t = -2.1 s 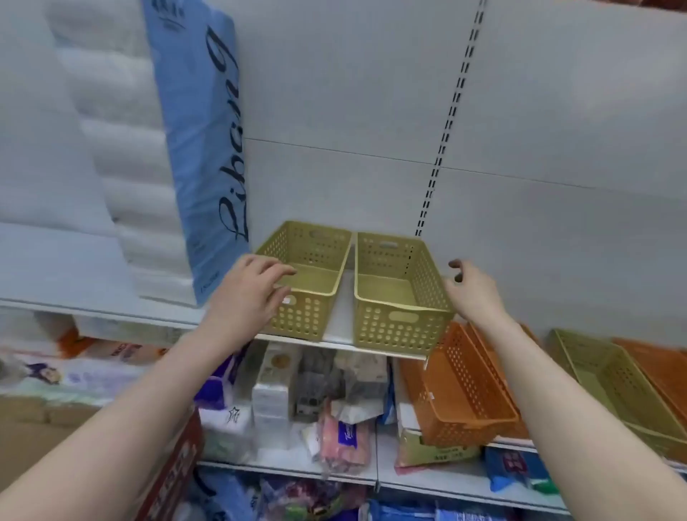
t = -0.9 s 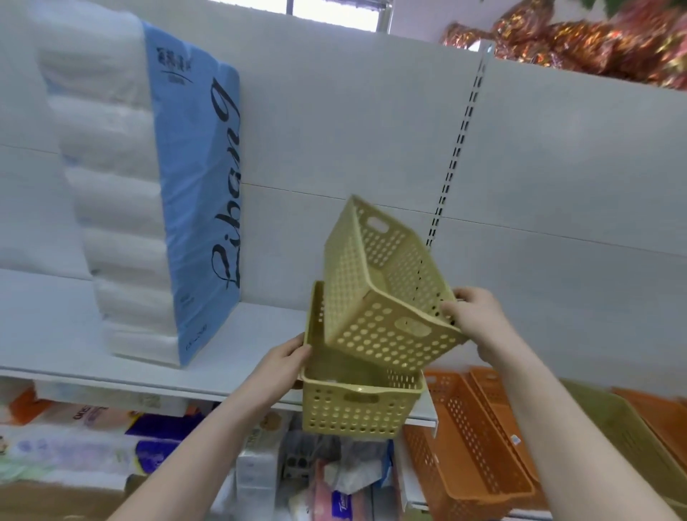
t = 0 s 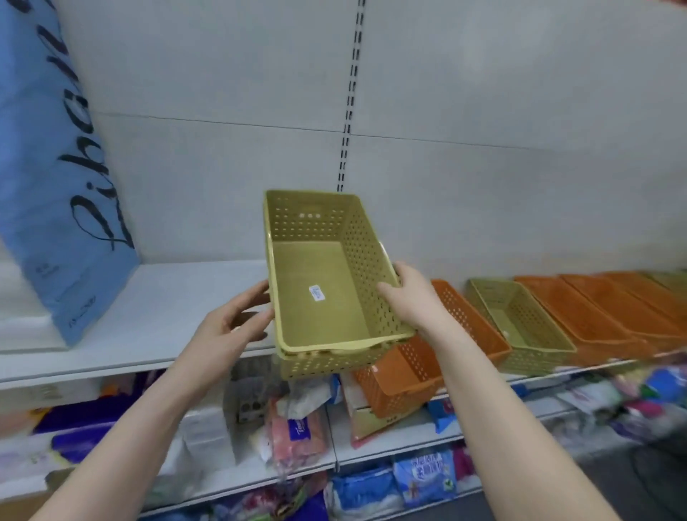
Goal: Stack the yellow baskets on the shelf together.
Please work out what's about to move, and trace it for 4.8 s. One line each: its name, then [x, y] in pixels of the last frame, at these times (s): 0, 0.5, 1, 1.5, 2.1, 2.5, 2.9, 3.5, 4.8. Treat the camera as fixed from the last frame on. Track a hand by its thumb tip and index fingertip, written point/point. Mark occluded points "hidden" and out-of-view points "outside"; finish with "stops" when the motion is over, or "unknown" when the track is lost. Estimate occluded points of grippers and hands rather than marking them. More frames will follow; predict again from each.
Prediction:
yellow perforated basket: [327, 363] [499, 337] [556, 313] [547, 353] [563, 359] [561, 361] [608, 302] outside outside
yellow perforated basket: [327, 277] [569, 327] [619, 305] [539, 300] [540, 312] [538, 316] [585, 253] outside outside
yellow perforated basket: [518, 324] [518, 324] [518, 324] [518, 324] [566, 363] [558, 369] [600, 310] outside outside
yellow perforated basket: [671, 281] [671, 281] [671, 281] [671, 281] [671, 281] [671, 281] [671, 281] [671, 281] outside
left hand: [275, 309]/[279, 277] [497, 351]/[501, 327] [520, 338]/[513, 322] [505, 338]/[494, 312] [521, 313]/[502, 317] [509, 326]/[498, 329] [559, 269]/[541, 273] [686, 283]/[680, 285] outside
right hand: [381, 282]/[377, 270] [618, 350]/[617, 329] [661, 329]/[657, 315] [577, 309]/[569, 301] [565, 323]/[552, 303] [590, 321]/[580, 314] [631, 323]/[615, 313] outside outside

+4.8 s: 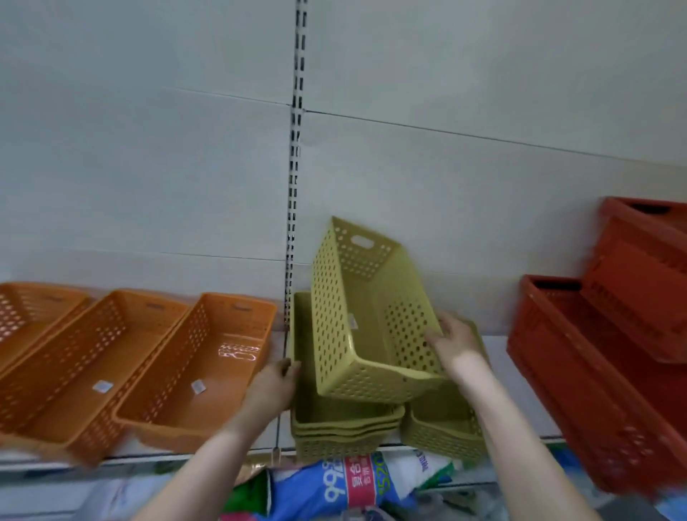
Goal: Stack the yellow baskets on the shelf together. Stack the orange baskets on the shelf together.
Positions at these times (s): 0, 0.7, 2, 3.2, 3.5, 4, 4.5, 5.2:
yellow perforated basket: [327, 406] [350, 426] [350, 423] hidden hidden hidden hidden hidden
yellow perforated basket: [341, 450] [346, 446] [348, 447] [371, 384] [408, 371] stops
yellow perforated basket: [376, 317] [345, 354] [349, 416] hidden hidden hidden hidden hidden
yellow perforated basket: [449, 419] [446, 378] [341, 344] [382, 312] stops
orange perforated basket: [27, 322] [27, 322] [27, 322] [27, 322] [27, 322] [27, 322] outside [42, 294]
orange perforated basket: [86, 371] [86, 371] [86, 371] [86, 371] [86, 371] [86, 371] [108, 371] [233, 341]
left hand: [298, 361]/[303, 367] [304, 361]/[304, 333] [302, 347]/[295, 315] [309, 353]/[334, 320] [193, 384]/[210, 351] outside outside outside
right hand: [426, 330]/[421, 318] [497, 404]/[496, 395] [403, 366]/[400, 345] [425, 363]/[430, 348] [324, 354]/[312, 329] [81, 403]/[89, 378] [148, 360]/[150, 330] [263, 338]/[266, 317]

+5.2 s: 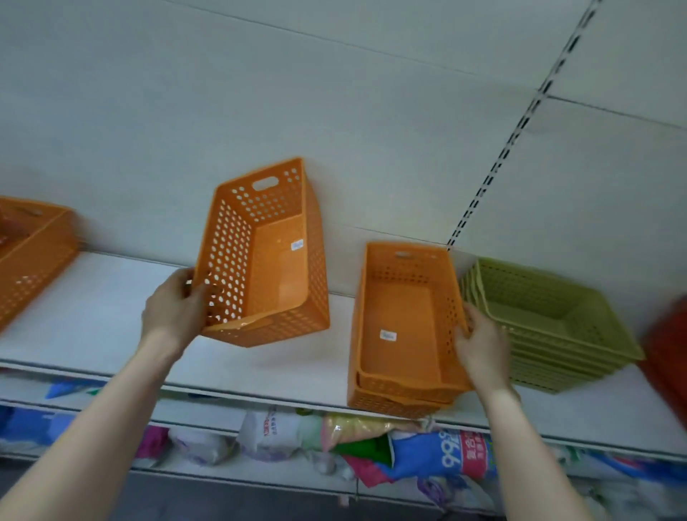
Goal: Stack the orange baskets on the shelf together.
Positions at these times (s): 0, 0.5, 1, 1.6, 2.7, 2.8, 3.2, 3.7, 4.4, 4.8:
orange perforated basket: [30, 252] [30, 252] [30, 252] [30, 252] [30, 252] outside outside outside outside outside
orange perforated basket: [263, 256] [389, 296] [400, 315] [387, 323] stops
orange perforated basket: [410, 320] [374, 379] stops
left hand: [211, 283]/[208, 274] [335, 296]/[338, 287] [358, 315]/[364, 320] [286, 335]/[291, 316] outside outside outside outside outside outside
right hand: [459, 326]/[457, 305] [439, 337]/[429, 331] [439, 321]/[433, 315] [387, 318]/[394, 290] outside/[5, 239] [4, 271]/[22, 236] [24, 243]/[41, 220] outside outside [16, 290]/[19, 273]

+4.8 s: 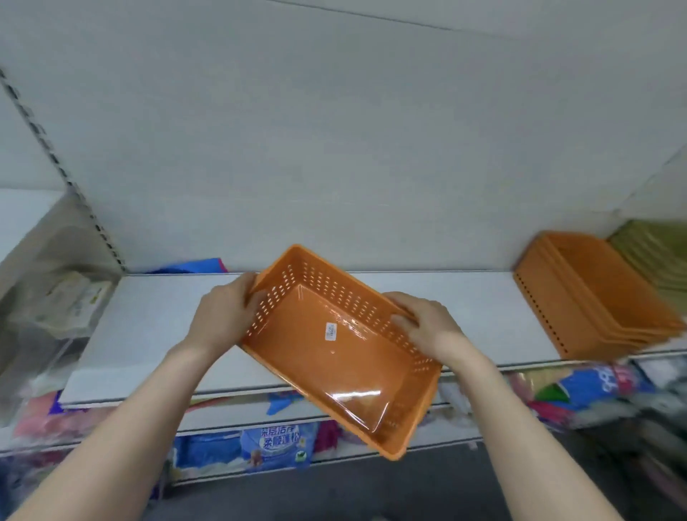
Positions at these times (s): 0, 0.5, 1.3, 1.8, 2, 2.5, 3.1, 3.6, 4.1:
orange perforated basket: [376, 391] [528, 384] [598, 324] [586, 316] [590, 315] [643, 305] outside outside outside
orange perforated basket: [338, 349] [580, 336] [636, 268] [623, 284] [621, 286] [676, 274] outside outside outside
orange perforated basket: [601, 288] [601, 288] [601, 288] [580, 318] [586, 321] [639, 313] outside outside outside
orange perforated basket: [580, 306] [580, 306] [580, 306] [563, 325] [570, 330] [620, 323] outside outside outside
orange perforated basket: [558, 317] [558, 317] [558, 317] [545, 332] [553, 342] [597, 340] outside outside outside
left hand: [263, 290]/[258, 286] [530, 254]/[520, 249] [604, 232]/[566, 222] [589, 238]/[562, 223] [583, 242]/[554, 231] [624, 238]/[625, 244] outside outside outside
right hand: [393, 316]/[377, 301] outside/[681, 342] outside [675, 321]/outside outside outside outside outside outside

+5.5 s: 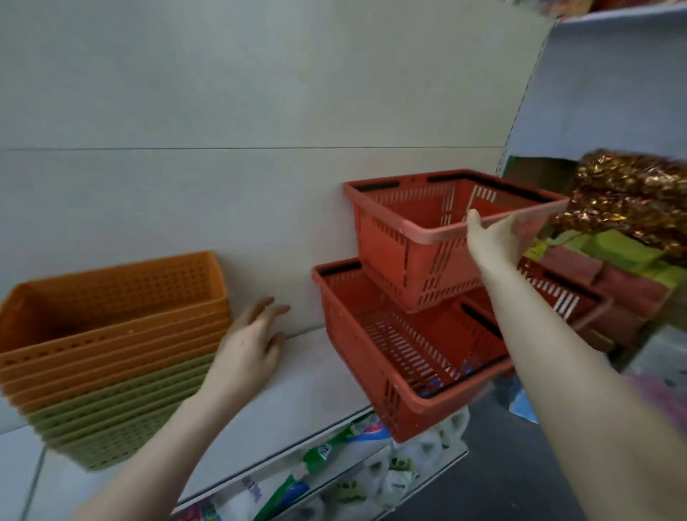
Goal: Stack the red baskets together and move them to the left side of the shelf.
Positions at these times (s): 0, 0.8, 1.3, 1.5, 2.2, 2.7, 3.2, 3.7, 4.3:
red shopping basket: [445, 234] [449, 258] [394, 302] [396, 328] [399, 327] [404, 331] stops
red shopping basket: [413, 349] [407, 395] [419, 412] [423, 420] [421, 422] [408, 424] [403, 409] stops
red shopping basket: [558, 301] [558, 301] [558, 301] [558, 301] [558, 301] [538, 291] [512, 292] [525, 286] [548, 205]
left hand: [280, 338]/[288, 309] [363, 365]/[360, 347] [350, 382]/[360, 373] [347, 354]/[358, 363] [374, 352]/[358, 346] [374, 322]/[348, 300] [494, 284]/[470, 287] [500, 275]/[492, 271] [486, 225]/[499, 193]
right hand: [475, 209]/[516, 219] [546, 238]/[547, 240] [465, 281]/[458, 285] [459, 302]/[457, 298] [453, 299]/[447, 292] [469, 272]/[461, 258] [540, 266]/[536, 267] [584, 265]/[574, 250] [659, 174]/[658, 136]

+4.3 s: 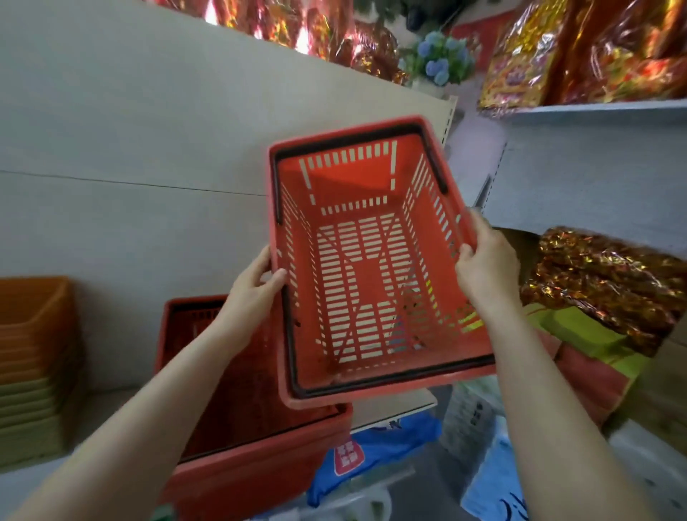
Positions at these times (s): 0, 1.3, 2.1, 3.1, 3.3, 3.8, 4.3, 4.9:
red shopping basket: [242, 392] [278, 497] hidden hidden hidden hidden hidden hidden
red shopping basket: [378, 263] [244, 378] outside hidden hidden hidden hidden hidden
left hand: [285, 275]/[296, 243] [164, 389]/[158, 358] outside unknown
right hand: [469, 242]/[468, 205] [299, 345]/[301, 339] outside/[179, 505] unknown

